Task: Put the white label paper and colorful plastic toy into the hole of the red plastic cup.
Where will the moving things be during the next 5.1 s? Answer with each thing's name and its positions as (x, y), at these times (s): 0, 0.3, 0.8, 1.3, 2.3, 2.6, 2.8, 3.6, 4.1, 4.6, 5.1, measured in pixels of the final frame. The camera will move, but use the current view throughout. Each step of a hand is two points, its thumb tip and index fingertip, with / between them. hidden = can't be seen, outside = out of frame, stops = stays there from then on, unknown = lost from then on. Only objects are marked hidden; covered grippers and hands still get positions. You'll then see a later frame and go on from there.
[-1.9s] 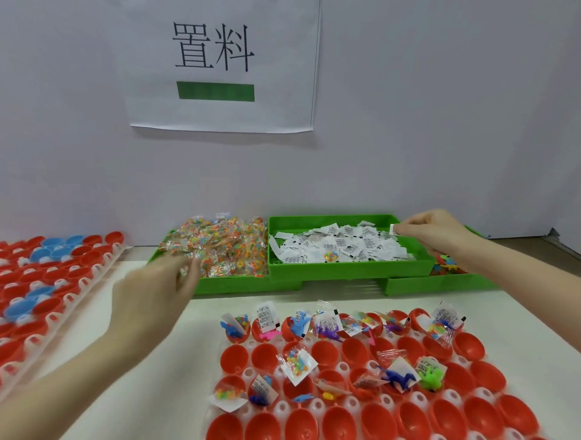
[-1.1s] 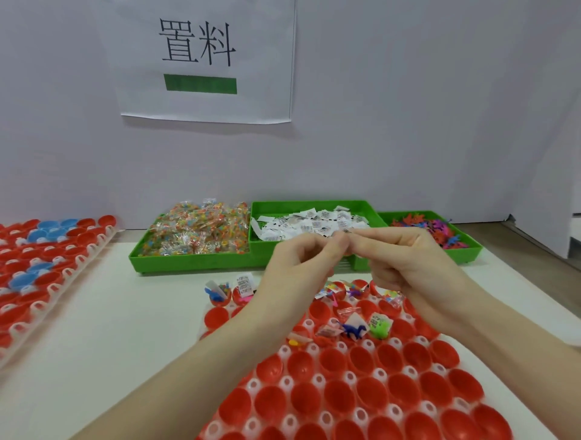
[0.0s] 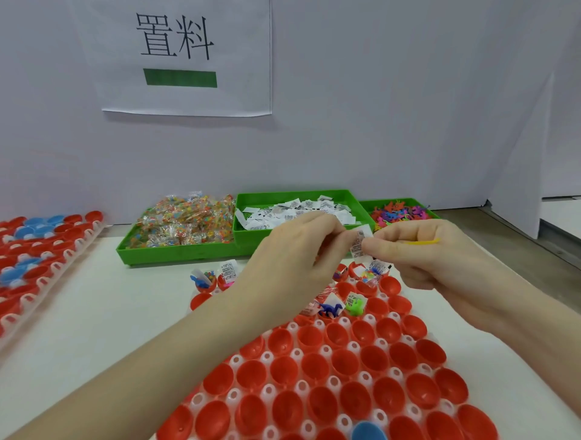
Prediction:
white label paper: (360, 240) (363, 245) (366, 254) (355, 261) (371, 277) (375, 277) (375, 271) (378, 302) (380, 302) hidden hidden
yellow plastic toy: (421, 242) (434, 240) (441, 249) (427, 254) (371, 257) (376, 263) (377, 263) (377, 299) (375, 299) (378, 303) (374, 305)
left hand: (361, 230)/(345, 248) (337, 216)/(358, 231) (359, 258)/(373, 239) (358, 250)/(374, 250) (374, 254)/(387, 245) (364, 258)/(382, 248) (369, 254)/(368, 224) (362, 301)/(369, 285) (360, 284)/(369, 272) (371, 286)/(370, 286) (357, 287)/(372, 290)
right hand: (363, 251)/(363, 262) (370, 252)/(370, 255) (381, 275)/(369, 277) (347, 272)/(362, 252) (392, 259)/(368, 240) (376, 259)/(372, 255) (375, 252)/(367, 248) (379, 288)/(371, 291) (374, 285)/(363, 288) (373, 288)/(361, 278) (372, 300)/(374, 296)

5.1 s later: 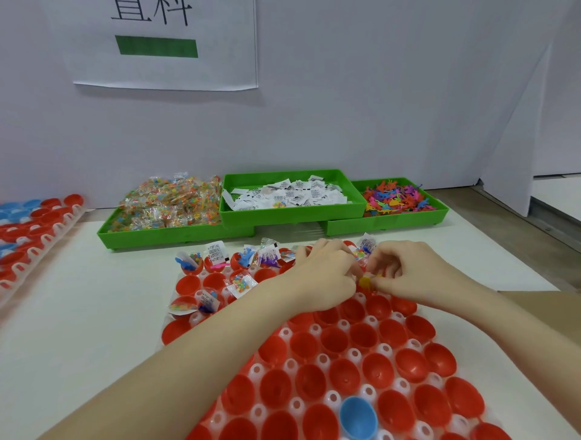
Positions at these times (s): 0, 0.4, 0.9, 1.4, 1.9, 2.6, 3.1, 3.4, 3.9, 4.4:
white label paper: hidden hidden hidden hidden hidden hidden (329, 188) (335, 170) (308, 185) (368, 204)
clear packet of colorful beads: hidden hidden hidden hidden (145, 207) (148, 192) (157, 191) (168, 186) (298, 180) hidden
left hand: (348, 265)/(363, 268) (325, 229)/(347, 227) (218, 198)/(235, 197) (166, 210)/(148, 229) (152, 207)/(148, 212) (153, 186)/(154, 177) (160, 187)/(161, 176) (176, 183)/(170, 170) (297, 180)/(305, 169) (374, 209)/(372, 187)
right hand: (363, 279)/(365, 275) (360, 276)/(357, 283) (352, 288)/(351, 269) (367, 206)/(381, 193) (388, 191)/(397, 193) (304, 204)/(332, 205) (314, 191)/(328, 196) (323, 163)/(325, 169) (301, 168)/(287, 179) (367, 208)/(361, 169)

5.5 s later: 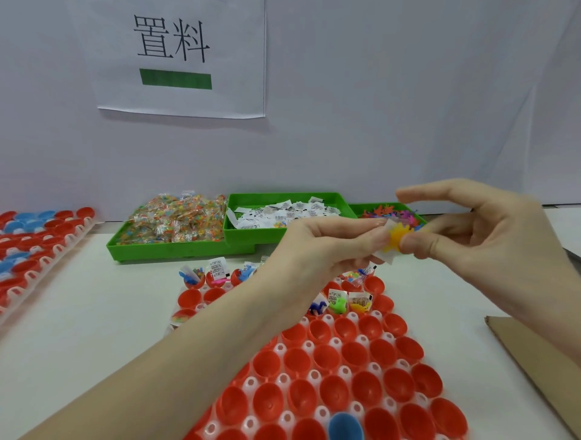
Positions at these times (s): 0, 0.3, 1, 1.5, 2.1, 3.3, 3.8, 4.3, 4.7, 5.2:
white label paper: (389, 243) (397, 254) (388, 284) (383, 300) stops
yellow plastic toy: (398, 237) (399, 254) (382, 300) (381, 305) stops
white label paper: hidden hidden hidden hidden hidden hidden (315, 197) (328, 198) (345, 193) (249, 260)
clear packet of colorful beads: hidden hidden hidden hidden hidden (165, 225) (165, 223) (169, 225) (179, 225) (231, 252)
left hand: (389, 237)/(398, 226) (400, 239)/(386, 232) (321, 240)/(325, 245) (234, 216)/(240, 218) (171, 232)/(164, 239) (175, 216)/(173, 223) (177, 217)/(177, 226) (182, 220)/(175, 228) (188, 218)/(187, 228) (242, 256)/(258, 264)
right hand: (386, 243)/(394, 201) (389, 253)/(396, 250) (373, 306)/(375, 292) (381, 283)/(386, 273) (362, 232)/(376, 225) (292, 213)/(311, 223) (315, 205)/(324, 215) (327, 197)/(341, 196) (327, 192)/(335, 196) (238, 257)/(250, 258)

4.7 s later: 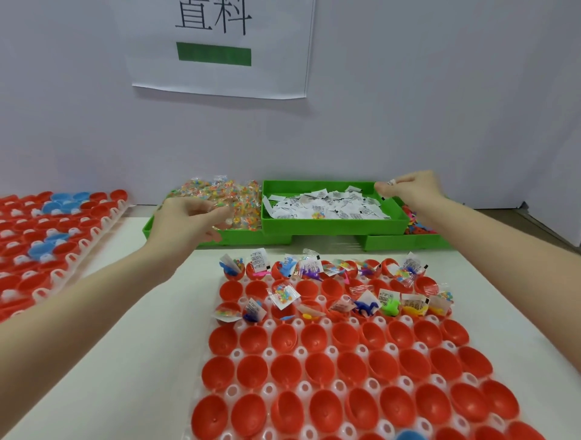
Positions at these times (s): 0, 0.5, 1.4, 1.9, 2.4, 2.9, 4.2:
white label paper: (392, 183) (319, 260) (248, 258) (227, 266) (212, 257) (216, 349) (210, 366)
red plastic toy: hidden (376, 235) (297, 229) (245, 245) (222, 250) (219, 343) (213, 374)
clear packet of colorful beads: (221, 213) (299, 250) (245, 251) (225, 236) (213, 237) (215, 346) (210, 366)
left hand: (229, 206)/(229, 217) (308, 255)/(321, 263) (251, 251)/(264, 253) (244, 245)/(252, 224) (208, 255)/(228, 249) (204, 363)/(197, 345) (212, 427)/(205, 366)
right hand: (373, 182)/(379, 187) (317, 259)/(323, 259) (281, 231)/(253, 188) (233, 271)/(241, 226) (201, 267)/(215, 240) (202, 345)/(209, 338) (205, 377)/(201, 354)

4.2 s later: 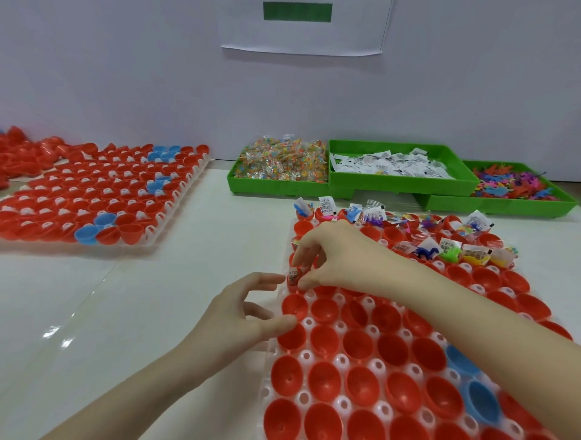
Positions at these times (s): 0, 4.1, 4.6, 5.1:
white label paper: (293, 276) (281, 294) hidden hidden
clear packet of colorful beads: (293, 276) (284, 297) hidden hidden

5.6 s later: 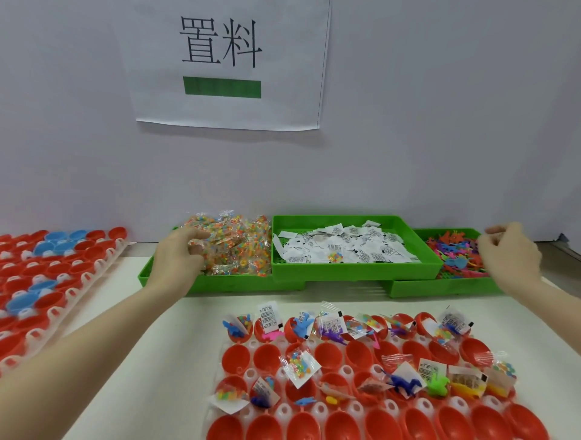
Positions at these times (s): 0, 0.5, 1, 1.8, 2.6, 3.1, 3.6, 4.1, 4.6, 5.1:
white label paper: hidden hidden (370, 231) (366, 222) (355, 343) outside hidden outside outside hidden
red plastic toy: hidden hidden hidden hidden (422, 327) outside hidden outside outside hidden
clear packet of colorful beads: (202, 245) (211, 248) (198, 233) (303, 250) (347, 334) (342, 424) hidden outside outside hidden
left hand: (193, 247)/(207, 232) (214, 237)/(215, 234) (191, 230)/(200, 224) (303, 241)/(307, 237) (362, 336)/(383, 316) outside/(370, 398) outside outside outside outside
right hand: (483, 233)/(485, 231) (347, 257)/(358, 241) (361, 218)/(374, 224) (366, 202)/(379, 228) (357, 303)/(329, 311) unknown

